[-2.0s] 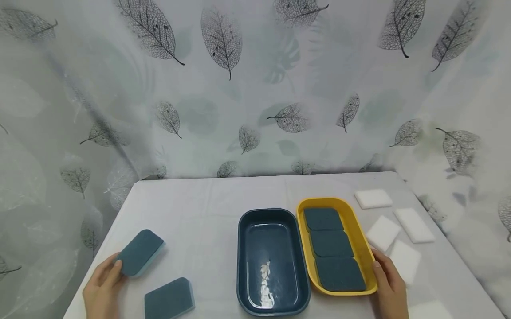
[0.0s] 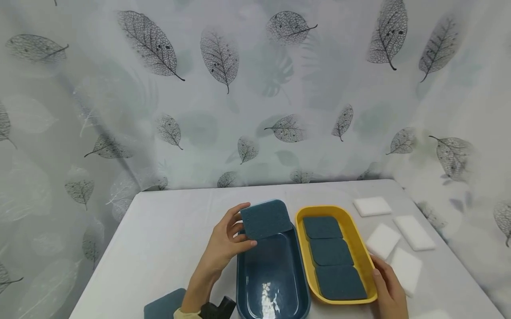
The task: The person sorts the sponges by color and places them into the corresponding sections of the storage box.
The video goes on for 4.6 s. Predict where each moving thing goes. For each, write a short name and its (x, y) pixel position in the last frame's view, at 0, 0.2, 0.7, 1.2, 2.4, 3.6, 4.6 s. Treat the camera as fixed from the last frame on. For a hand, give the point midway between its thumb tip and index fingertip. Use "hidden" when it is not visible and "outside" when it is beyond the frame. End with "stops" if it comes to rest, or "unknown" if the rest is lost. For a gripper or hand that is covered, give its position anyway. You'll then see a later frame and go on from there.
dark teal sponge: (266, 220) (272, 215) (285, 216) (296, 215) (330, 222) (327, 230) (327, 229)
left hand: (254, 223) (260, 220) (273, 220) (281, 217) (315, 220) (313, 235) (243, 247)

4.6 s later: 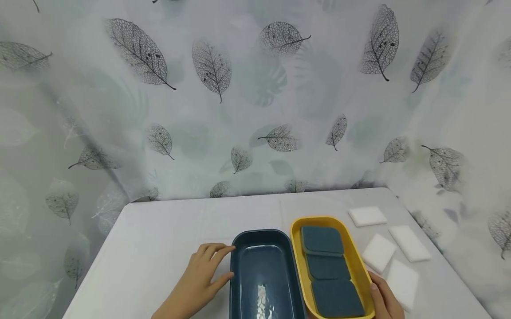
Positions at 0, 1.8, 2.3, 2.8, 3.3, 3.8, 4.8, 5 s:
dark teal sponge: outside outside outside (165, 317) (199, 296) (235, 275) (293, 266) (303, 267)

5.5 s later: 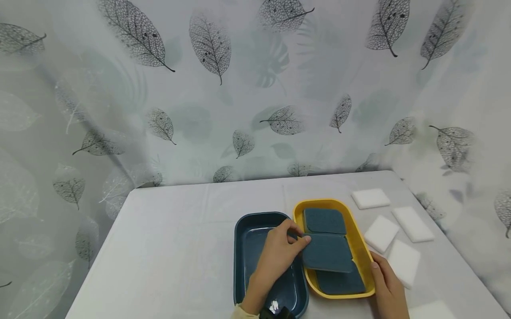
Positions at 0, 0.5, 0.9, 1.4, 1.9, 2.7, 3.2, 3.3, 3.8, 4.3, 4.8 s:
dark teal sponge: (327, 253) (337, 255) (337, 257) stops
white sponge: (404, 262) (404, 262) (404, 262) (404, 262) (404, 262) (404, 262) (404, 262) (404, 262) (396, 260) (399, 260) (406, 249)
left hand: (309, 236) (322, 239) (323, 243) (322, 245) (285, 231) (231, 235) (236, 242) (236, 242) (238, 245) stops
right hand: (372, 257) (372, 257) (372, 256) (372, 256) (386, 252) (401, 244) (402, 253) (399, 252) (400, 266) (402, 267) (408, 248)

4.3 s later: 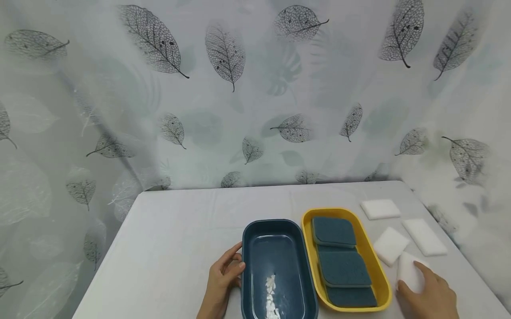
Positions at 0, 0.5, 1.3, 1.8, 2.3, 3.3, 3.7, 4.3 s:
white sponge: (413, 272) (421, 261) (318, 240) (281, 281) (274, 296) (275, 305) stops
right hand: (414, 279) (421, 260) (323, 242) (284, 282) (278, 301) (277, 309) (294, 280) (368, 234)

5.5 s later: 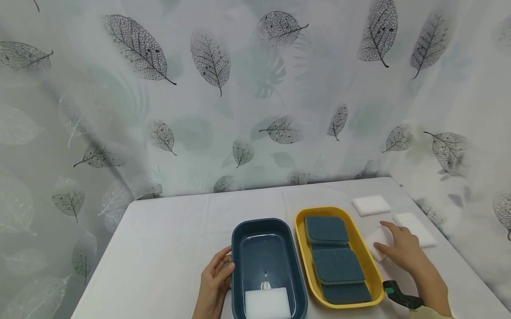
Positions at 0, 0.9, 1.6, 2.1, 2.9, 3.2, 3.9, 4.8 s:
white sponge: (378, 242) (391, 240) (361, 217) (301, 234) (266, 255) (262, 266) (264, 278) (265, 278)
right hand: (382, 234) (407, 232) (378, 213) (317, 231) (280, 257) (275, 266) (279, 279) (280, 274)

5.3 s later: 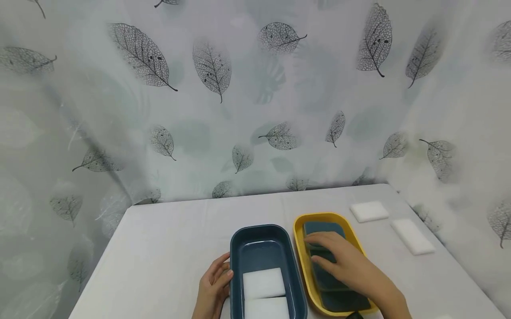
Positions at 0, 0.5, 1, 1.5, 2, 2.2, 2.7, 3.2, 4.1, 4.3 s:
white sponge: (413, 237) (413, 237) (413, 237) (413, 237) (413, 237) (413, 230) (417, 232) (414, 233) (398, 208) (394, 202)
right hand: (310, 251) (358, 223) (401, 211) (421, 215) (442, 228) (442, 232) (427, 234) (429, 238) unknown

